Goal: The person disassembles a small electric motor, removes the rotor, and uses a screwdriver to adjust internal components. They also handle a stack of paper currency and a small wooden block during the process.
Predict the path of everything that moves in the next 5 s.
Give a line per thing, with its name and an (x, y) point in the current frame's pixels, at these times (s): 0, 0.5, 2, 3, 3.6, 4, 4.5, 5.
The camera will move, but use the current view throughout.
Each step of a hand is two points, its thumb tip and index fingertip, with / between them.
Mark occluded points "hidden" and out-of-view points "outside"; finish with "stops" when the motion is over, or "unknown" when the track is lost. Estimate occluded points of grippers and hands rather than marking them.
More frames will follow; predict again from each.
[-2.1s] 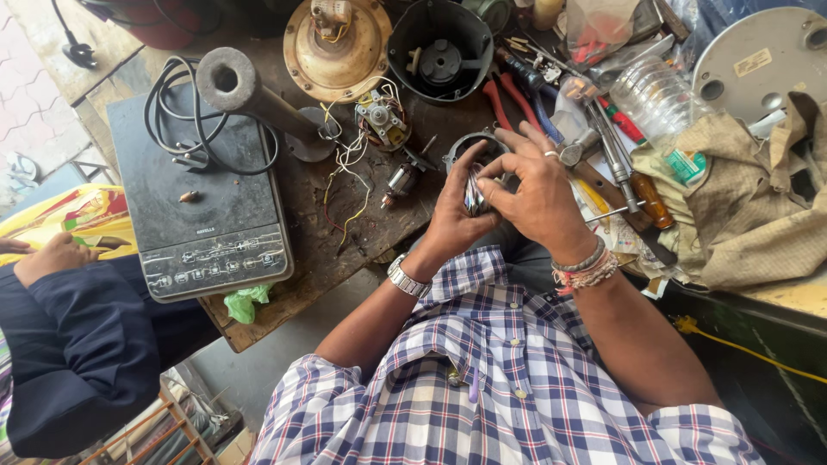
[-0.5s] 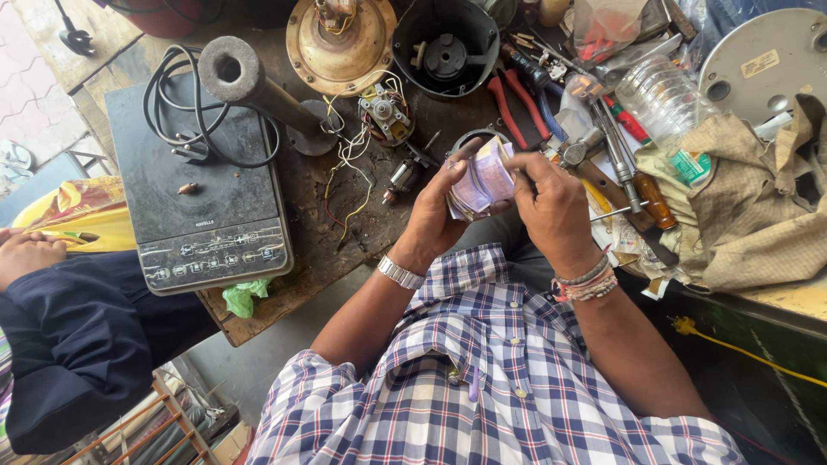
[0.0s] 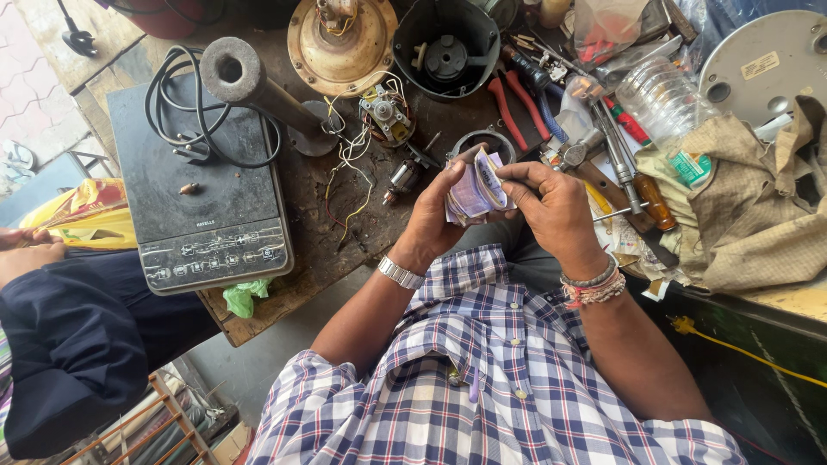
stack of purple banknotes: (478, 186) (489, 182) (474, 180) (511, 159) (526, 171) (511, 175) (497, 185) (485, 205)
folded brown banknote: hidden hidden hidden (457, 178) (407, 171) (155, 207) (148, 229) (149, 230)
left hand: (457, 161)/(486, 146) (459, 165)/(483, 139) (444, 155)/(476, 149) (462, 186)/(460, 148) (419, 160)/(424, 150) (121, 205)/(140, 194) (130, 240)/(148, 220) (133, 238)/(151, 226)
right hand: (504, 184)/(499, 172) (481, 204)/(508, 162) (497, 187)/(497, 174) (526, 173)/(526, 164) (538, 181)/(542, 170) (526, 184)/(525, 172) (515, 193)/(509, 179) (487, 211)/(503, 181)

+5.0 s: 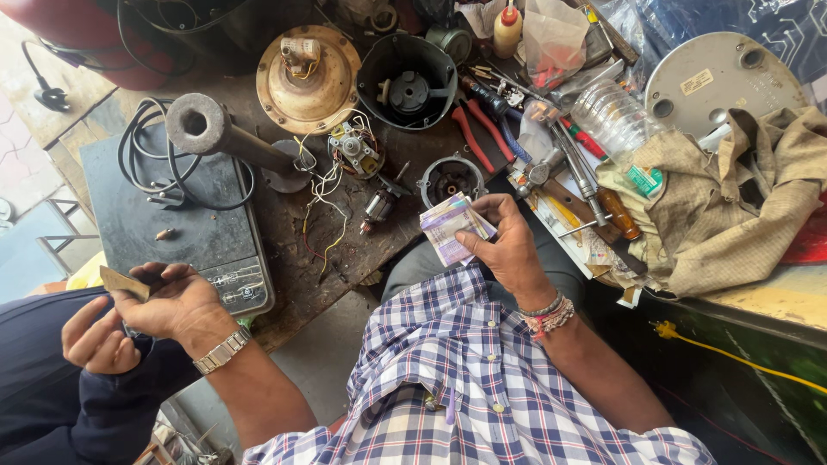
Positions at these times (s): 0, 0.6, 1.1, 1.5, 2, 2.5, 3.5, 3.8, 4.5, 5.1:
stack of purple banknotes: (455, 229) (432, 362) outside hidden hidden hidden hidden hidden hidden hidden
folded brown banknote: (124, 283) outside outside hidden hidden hidden hidden hidden hidden hidden
left hand: (109, 291)/(127, 277) (377, 417)/(431, 345) (424, 388)/(422, 372) (412, 389)/(426, 362) (436, 248)/(441, 223) (451, 233)/(459, 207) (425, 200)/(434, 204) (435, 230)/(410, 200) (447, 206)/(444, 178) (456, 193)/(447, 170)
right hand: (457, 234)/(470, 204) (464, 376)/(444, 339) outside/(389, 460) (434, 449)/(440, 442) (417, 423)/(428, 415) (489, 343)/(482, 323) (480, 343)/(476, 322) (481, 338)/(476, 317) (487, 336)/(477, 317) (574, 215)/(582, 205)

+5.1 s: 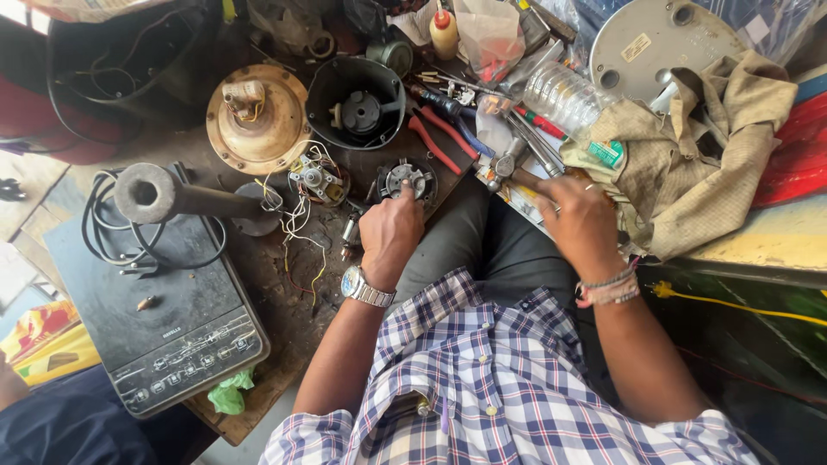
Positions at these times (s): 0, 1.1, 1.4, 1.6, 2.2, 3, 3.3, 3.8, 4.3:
T-handle socket wrench: (545, 154) (547, 232) (495, 275) (465, 317) (343, 238) (383, 194) (380, 198) hidden hidden
ball-peen hammer with wooden handle: (526, 178) (526, 178) (526, 178) (526, 178) (527, 196) (520, 186) (521, 192) (532, 175) (531, 182)
left hand: (419, 202)/(406, 181) (421, 198)/(415, 208) (448, 266)/(433, 254) (484, 333)/(478, 280) (358, 260)/(343, 243) (387, 211)/(375, 191) (385, 217)/(371, 196) (453, 172)/(471, 157) (503, 111)/(501, 95)
right hand: (535, 201)/(541, 189) (554, 252)/(562, 234) (507, 284)/(509, 270) (475, 312)/(470, 299) (560, 236)/(570, 216) (537, 209)/(545, 194) (536, 212)/(530, 183) (543, 195)/(550, 172) (542, 193)/(548, 172)

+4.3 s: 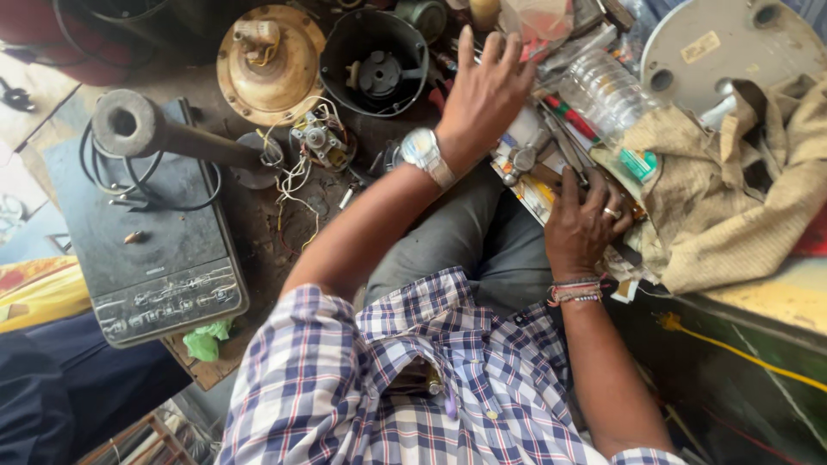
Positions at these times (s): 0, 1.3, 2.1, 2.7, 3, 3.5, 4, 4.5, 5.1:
round metal motor housing: (403, 179) (403, 179) (403, 179) (403, 179) (403, 179) (403, 179) (415, 164) (493, 170) (393, 186)
ball-peen hammer with wooden handle: (548, 177) (542, 195) (407, 253) (365, 261) (483, 215) (534, 202) (520, 203) stops
steel punch rod: hidden (417, 135) (403, 148) (389, 149) (378, 177) (382, 221) (392, 229) (420, 222) (390, 236)
left hand: (528, 96)/(528, 77) (432, 152)/(423, 121) (420, 162)/(412, 139) (410, 158)/(400, 137) (402, 182)/(390, 158) (389, 229)/(381, 217) (398, 236)/(390, 223) (424, 228)/(416, 216) (398, 243)/(386, 232)
right hand: (558, 191)/(568, 170) (567, 201)/(571, 186) (498, 236)/(513, 175) (473, 223)/(471, 172) (535, 220)/(538, 180) (546, 215)/(543, 190) (423, 175)/(433, 134) (537, 158)/(500, 147) (422, 172)/(416, 153)

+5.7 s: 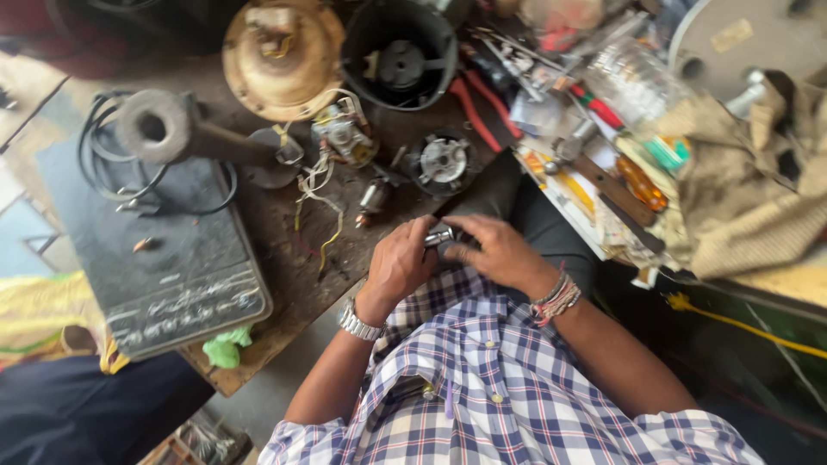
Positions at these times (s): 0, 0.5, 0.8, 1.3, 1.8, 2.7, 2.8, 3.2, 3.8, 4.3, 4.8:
round metal motor housing: (441, 164) (441, 164) (441, 164) (441, 164) (441, 164) (441, 164) (441, 164) (428, 163) (433, 141) hidden hidden
ball-peen hammer with wooden handle: (597, 178) (597, 178) (597, 178) (597, 178) (597, 178) (597, 178) (597, 178) (597, 178) (597, 178) (597, 178) (574, 165)
steel punch rod: (438, 238) (537, 95) (493, 53) stops
red and green screwdriver: (589, 101) hidden hidden hidden (565, 91) (535, 221) (532, 219) (527, 204) (521, 194) (502, 186) (491, 175)
left hand: (437, 251)/(433, 220) (443, 221)/(430, 185) (437, 239)/(432, 215) (441, 185)/(412, 143) (453, 189)/(402, 132) (410, 189)/(378, 151) (408, 190)/(377, 153) (451, 178)/(423, 117) (447, 161)/(431, 108) (442, 158)/(447, 139) (436, 157)/(448, 125)
right hand: (451, 249)/(450, 219) (555, 110)/(557, 96) (559, 107)/(555, 90) (555, 95)/(558, 89) (576, 112)/(586, 88) (541, 237)/(554, 236) (535, 231)/(545, 229) (528, 216)/(542, 211) (524, 207)/(537, 194) (567, 220)/(568, 184) (577, 177)/(574, 151)

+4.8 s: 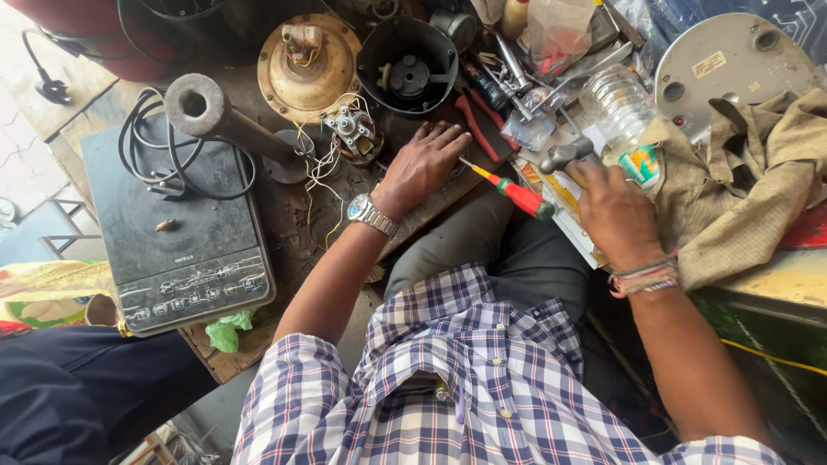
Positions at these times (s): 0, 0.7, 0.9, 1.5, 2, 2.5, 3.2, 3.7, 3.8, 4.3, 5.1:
round metal motor housing: hidden hidden hidden (449, 157) (449, 157) (449, 157) (472, 156) (445, 201) (427, 198) (428, 190) (430, 182)
ball-peen hammer with wooden handle: (581, 173) (588, 249) (667, 284) (590, 189) (601, 194) stops
red and green screwdriver: (503, 185) (489, 190) (477, 171) (482, 159) (566, 221) (570, 123) stops
left hand: (452, 162)/(465, 132) (451, 169)/(466, 143) (449, 170)/(464, 144) (428, 200)/(435, 185) (459, 209)/(467, 180) (404, 213)/(384, 186) (403, 214)/(376, 188) (390, 217)/(364, 194) (397, 218)/(376, 196) (419, 225)/(417, 208) (432, 219)/(413, 191)
right hand: (584, 190)/(583, 164) (567, 275)/(587, 272) (611, 292)/(611, 299) (588, 204)/(597, 173) (570, 236)/(578, 214) (459, 196)/(474, 148) (493, 160)/(499, 146) (478, 193)/(465, 193) (459, 192)/(452, 199) (460, 168)/(461, 155) (447, 177)/(443, 176)

